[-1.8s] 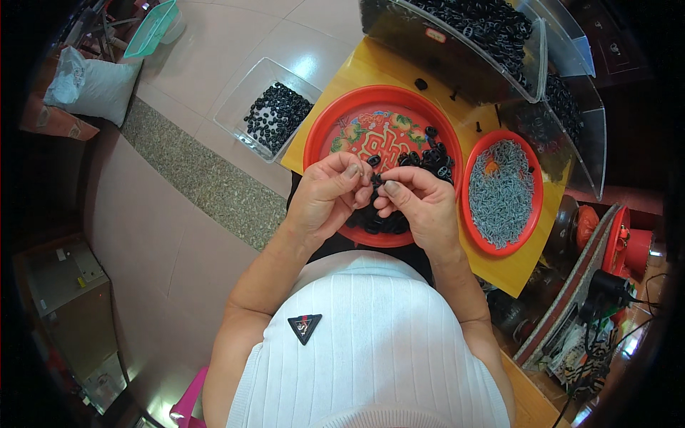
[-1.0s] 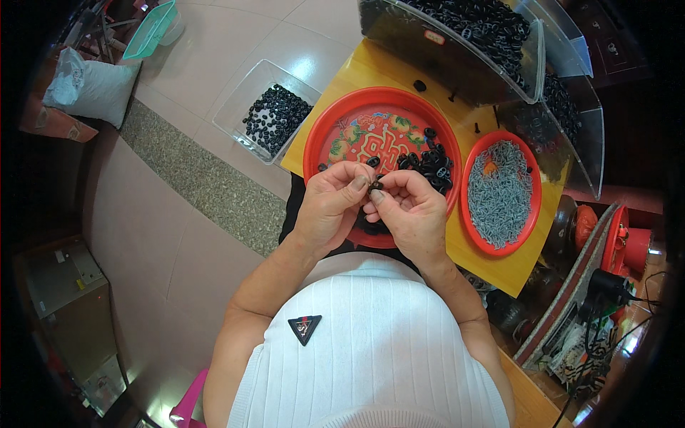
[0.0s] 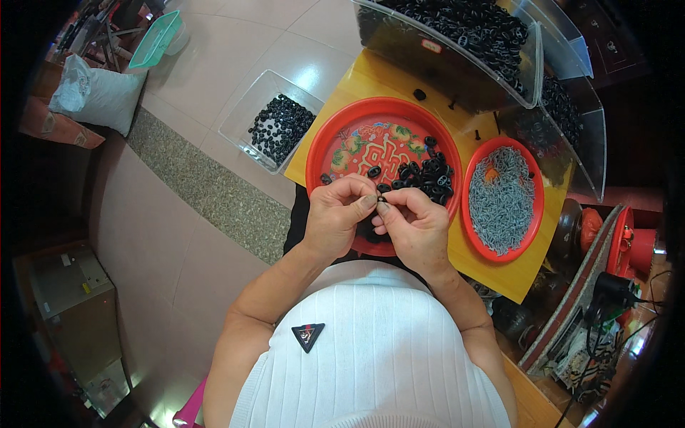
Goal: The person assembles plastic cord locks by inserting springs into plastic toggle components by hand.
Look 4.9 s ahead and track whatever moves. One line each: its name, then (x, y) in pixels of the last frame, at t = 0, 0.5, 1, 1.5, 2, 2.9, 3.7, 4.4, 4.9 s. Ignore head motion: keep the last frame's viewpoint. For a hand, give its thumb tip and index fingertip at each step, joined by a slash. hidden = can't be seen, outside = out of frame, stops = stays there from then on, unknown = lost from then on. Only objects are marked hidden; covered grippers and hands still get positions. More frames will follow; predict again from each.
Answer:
small black plastic toggle plunger: (382, 199) (398, 187) (418, 193) (404, 195) (391, 199) (388, 203) (387, 213) (383, 207) (386, 203)
small metal spring: (378, 196) (391, 182) (411, 189) (397, 194) (383, 198) hidden hidden hidden hidden
black oval cord lock housing: (374, 172) (377, 179) (380, 187) (383, 193) (372, 200) (378, 205) (380, 213) (377, 207) (380, 203)
left hand: (375, 200)/(373, 200) (383, 188)/(383, 175) (368, 174)/(373, 160) (377, 198)/(382, 179) (363, 202)/(375, 185) (374, 216)/(379, 194) (379, 222)/(385, 202) (378, 214)/(386, 195) (381, 215)/(385, 187)
right hand: (382, 205)/(381, 201) (399, 192)/(399, 189) (417, 197)/(416, 192) (407, 197)/(405, 193) (392, 202)/(391, 199) (387, 207)/(389, 205) (388, 215)/(387, 209) (384, 207)/(381, 204) (390, 202)/(386, 201)

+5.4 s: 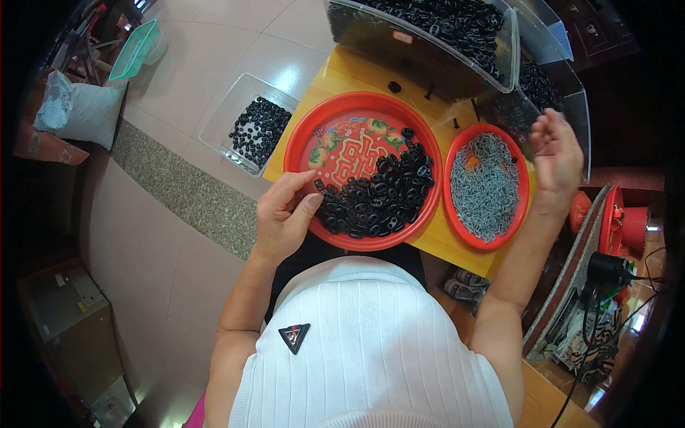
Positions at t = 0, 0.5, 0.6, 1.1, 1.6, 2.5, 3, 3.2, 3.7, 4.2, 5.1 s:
small black plastic toggle plunger: hidden hidden hidden hidden (397, 166) (369, 193) (354, 200) (352, 200) (356, 201) stops
small metal spring: hidden hidden hidden hidden hidden (341, 192) (346, 200) (345, 199) (349, 200) (353, 200) (355, 201)
left hand: (320, 197)/(315, 176) (331, 199)/(331, 176) (336, 190)/(336, 168) (374, 134)/(377, 115) (375, 133)/(372, 120) (333, 193)/(334, 186) (335, 198)/(339, 193) (335, 198)/(339, 193) (340, 198)/(344, 193) (346, 202)/(349, 196) (348, 202)/(352, 199)
right hand: (555, 117)/(549, 111) (386, 162)/(390, 153) (386, 162)/(387, 152) (384, 167)/(383, 160) (397, 166)/(401, 167) (373, 194)/(370, 188) (359, 202)/(353, 190) (359, 199)/(354, 191) (357, 205)/(354, 195) (361, 206)/(361, 200) (362, 206)/(362, 202)

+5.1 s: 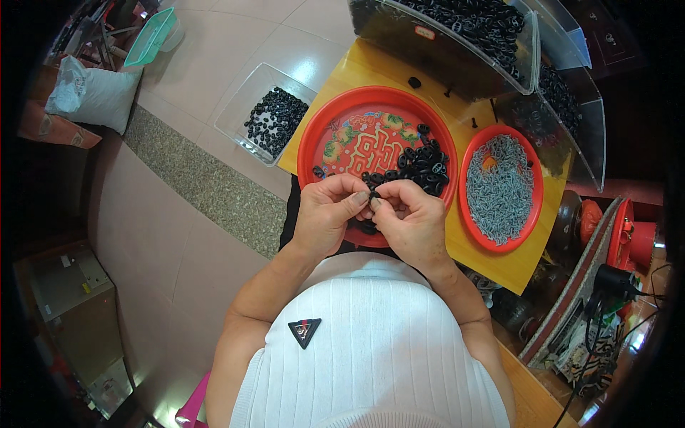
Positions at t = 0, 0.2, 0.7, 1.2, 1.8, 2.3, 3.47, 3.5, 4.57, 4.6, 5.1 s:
small black plastic toggle plunger: (374, 196) (376, 199) (392, 180) (406, 186) (410, 187) (397, 193) (384, 189) (384, 190) (379, 195) (379, 195) (382, 205)
small metal spring: (370, 194) (373, 196) (385, 178) (399, 183) (403, 184) (392, 189) (376, 190) (376, 190) hidden hidden hidden
black oval cord lock housing: hidden hidden hidden hidden hidden (382, 186) (362, 189) (362, 189) (371, 198) (371, 198) (376, 206)
left hand: (364, 195)/(368, 192) (369, 197)/(371, 195) (368, 183)/(372, 171) (343, 184)/(348, 176) (365, 181)/(373, 170) (377, 197)/(377, 188) (360, 201)/(363, 176) (360, 201)/(363, 176) (369, 209)/(372, 188) (370, 209)/(372, 188) (371, 215)/(380, 194)
right hand: (377, 199)/(377, 196) (382, 202)/(379, 198) (394, 186)/(393, 181) (406, 190)/(405, 185) (411, 191)/(409, 185) (405, 192)/(401, 186) (386, 194)/(386, 188) (385, 195)/(386, 189) (379, 202)/(380, 196) (379, 202)/(380, 196) (385, 208)/(383, 200)

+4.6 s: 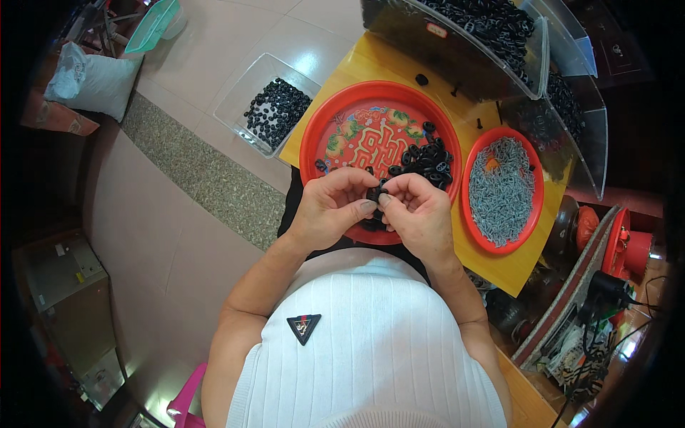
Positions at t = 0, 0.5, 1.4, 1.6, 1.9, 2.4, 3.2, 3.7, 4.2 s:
small black plastic toggle plunger: hidden hidden hidden hidden hidden hidden hidden (371, 177) (383, 190)
left hand: (372, 206)/(375, 184) (373, 211)/(383, 191) (379, 210)/(383, 167) (342, 193)/(340, 164) (332, 183)/(335, 163) (325, 180)/(328, 164) (342, 127)/(343, 112) (348, 135)/(349, 125) (356, 180)/(361, 166)
right hand: (382, 198)/(383, 193) (388, 205)/(386, 196) (391, 195)/(391, 195) (538, 143)/(537, 138) (500, 145)/(495, 141) (379, 170)/(372, 162) (380, 172)/(373, 164) (379, 178)/(381, 173) (388, 188)/(384, 178)

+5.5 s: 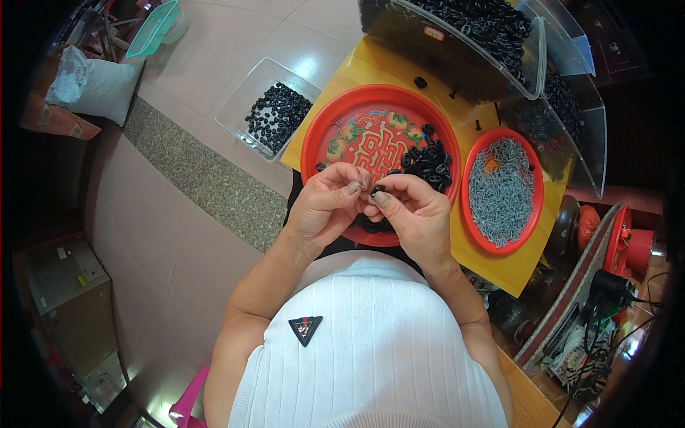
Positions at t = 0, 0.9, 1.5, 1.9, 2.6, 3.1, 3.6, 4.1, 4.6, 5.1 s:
small black plastic toggle plunger: (378, 189) (376, 188) (431, 172) (429, 182) (399, 191) (392, 194) (392, 194) (391, 194) (388, 193) (385, 202)
small metal spring: (363, 185) (370, 187) (423, 170) (421, 182) (394, 189) (386, 193) (385, 195) hidden hidden hidden
black oval cord lock housing: hidden hidden hidden hidden (381, 187) (376, 192) (373, 194) (375, 195) (378, 196) (378, 202)
left hand: (353, 185)/(355, 182) (364, 191)/(363, 185) (366, 172)/(367, 157) (375, 198)/(384, 183) (370, 192)/(380, 176) (375, 203)/(379, 177) (370, 207)/(376, 180) (373, 206)/(378, 182) (376, 208)/(382, 183) (374, 208)/(383, 190)
right hand: (380, 196)/(375, 185) (376, 194)/(377, 191) (431, 179)/(430, 173) (430, 188)/(429, 182) (405, 192)/(399, 187) (398, 194)/(393, 189) (393, 198)/(391, 196) (392, 198)/(391, 196) (388, 197)/(390, 196) (389, 204)/(388, 196)

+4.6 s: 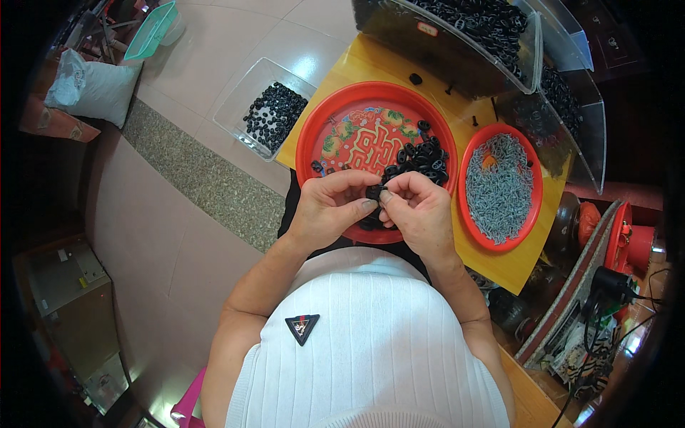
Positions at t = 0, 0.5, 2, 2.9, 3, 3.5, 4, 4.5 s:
left hand: (371, 205)/(377, 180) (369, 205)/(378, 187) (338, 184)/(335, 166) (336, 183)/(338, 166) (334, 184)/(337, 167) (332, 155)/(336, 140) (353, 138)/(352, 130) (349, 159)/(350, 151)
right hand: (383, 194)/(385, 193) (385, 201)/(383, 193) (528, 128)/(522, 119) (362, 135)/(362, 124) (353, 133)/(354, 121) (384, 185)/(381, 175) (380, 188)/(377, 180) (391, 167)/(388, 164)

